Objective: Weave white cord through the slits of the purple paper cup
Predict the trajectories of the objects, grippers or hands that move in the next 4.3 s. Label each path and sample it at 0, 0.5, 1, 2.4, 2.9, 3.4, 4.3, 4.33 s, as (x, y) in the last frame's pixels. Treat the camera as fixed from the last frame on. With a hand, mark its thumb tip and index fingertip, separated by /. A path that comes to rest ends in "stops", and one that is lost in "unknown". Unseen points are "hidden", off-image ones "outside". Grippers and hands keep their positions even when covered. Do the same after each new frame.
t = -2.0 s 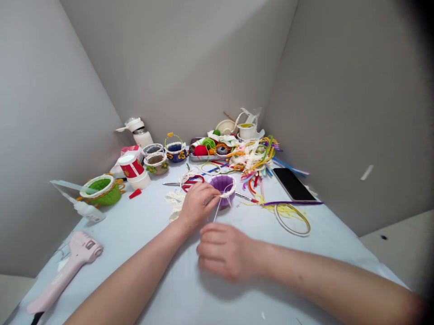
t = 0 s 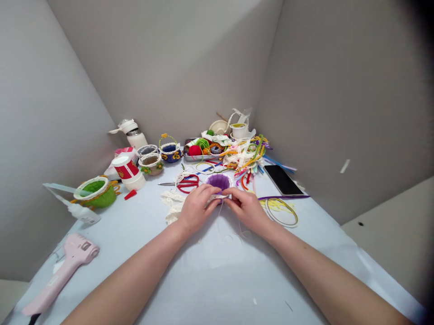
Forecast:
thin white cord: (221, 212) (225, 211) (223, 216) (231, 214) (229, 203) (226, 209) stops
right hand: (225, 198)/(220, 196) (229, 197)/(224, 199) (225, 200)/(221, 197) (230, 198)/(229, 191) (237, 197)/(234, 197) (229, 196)/(226, 197) (228, 202)/(227, 205) (229, 202)/(226, 205)

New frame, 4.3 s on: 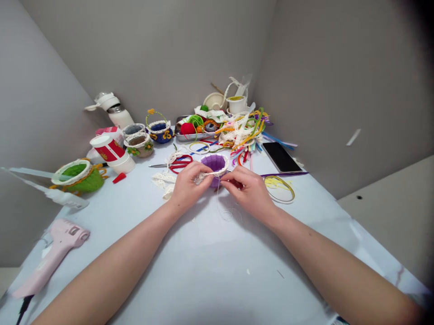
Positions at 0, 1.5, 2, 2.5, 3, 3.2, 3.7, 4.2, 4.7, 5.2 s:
thin white cord: (218, 190) (217, 198) (218, 194) (221, 171) (219, 177) (217, 175) (246, 140) (235, 154) (223, 176) (220, 177)
right hand: (223, 181)/(221, 184) (221, 181)/(224, 183) (221, 169)/(219, 170) (240, 110)/(242, 117) (230, 163)/(226, 164) (221, 165)/(222, 171) (275, 117)/(271, 121) (251, 153)/(246, 144) (222, 178)/(218, 177) (222, 178)/(218, 178)

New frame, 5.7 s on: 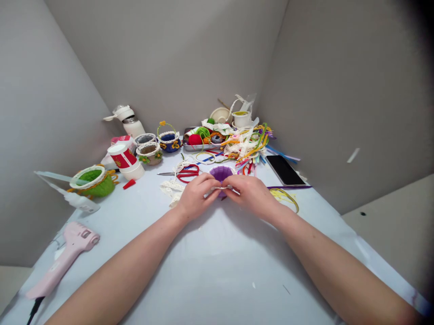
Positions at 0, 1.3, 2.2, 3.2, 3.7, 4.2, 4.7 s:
thin white cord: (225, 189) (231, 182) (225, 186) (224, 186) (225, 185) (220, 184) (222, 221)
right hand: (227, 189)/(223, 189) (238, 174)/(232, 178) (231, 176)/(227, 184) (226, 179)/(222, 186) (225, 179)/(221, 182) (212, 219)/(211, 223) (212, 282)/(215, 281)

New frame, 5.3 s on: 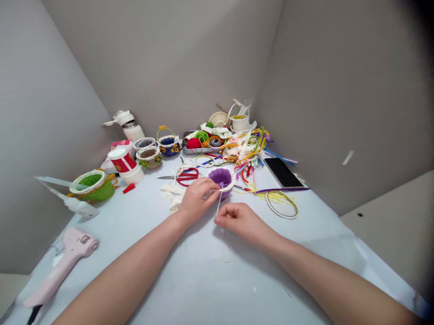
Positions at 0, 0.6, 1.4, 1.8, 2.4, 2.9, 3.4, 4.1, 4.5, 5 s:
thin white cord: (218, 209) (221, 217) (230, 207) (229, 206) (230, 213) (232, 213) (233, 213) (234, 210) (238, 211) (234, 205)
right hand: (215, 220)/(219, 224) (227, 223)/(227, 220) (233, 192)/(227, 192) (234, 193)/(227, 190) (229, 194)/(224, 192) (229, 192)/(225, 192) (231, 192)/(228, 184) (230, 191)/(225, 190) (241, 192)/(237, 188) (238, 191)/(234, 192)

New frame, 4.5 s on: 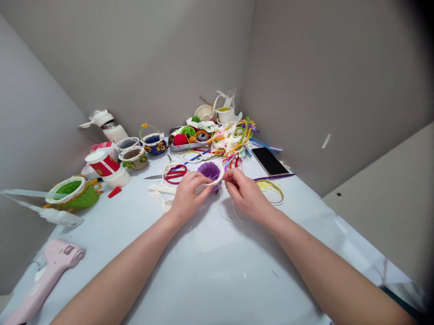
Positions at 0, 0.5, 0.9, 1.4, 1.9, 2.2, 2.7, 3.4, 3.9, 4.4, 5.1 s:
thin white cord: (224, 203) (221, 198) (221, 199) (220, 202) (219, 203) (219, 204) (218, 198) (214, 179) hidden hidden (218, 179)
right hand: (227, 184)/(222, 181) (224, 183)/(221, 185) (223, 184)/(219, 186) (220, 187)/(219, 190) (219, 187)/(217, 190) (215, 187)/(220, 185) (218, 170)/(218, 174) (206, 141)/(207, 146) unknown

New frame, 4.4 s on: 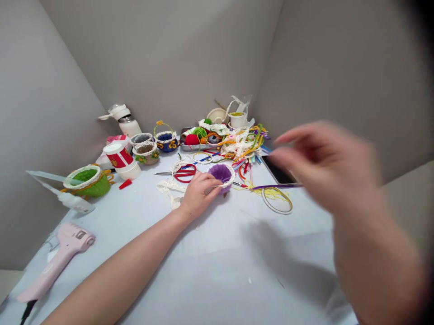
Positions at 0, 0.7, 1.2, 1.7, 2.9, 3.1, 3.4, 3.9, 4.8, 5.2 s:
thin white cord: hidden (232, 181) (230, 184) (226, 186) (227, 194) (232, 193) (234, 180) (225, 186) stops

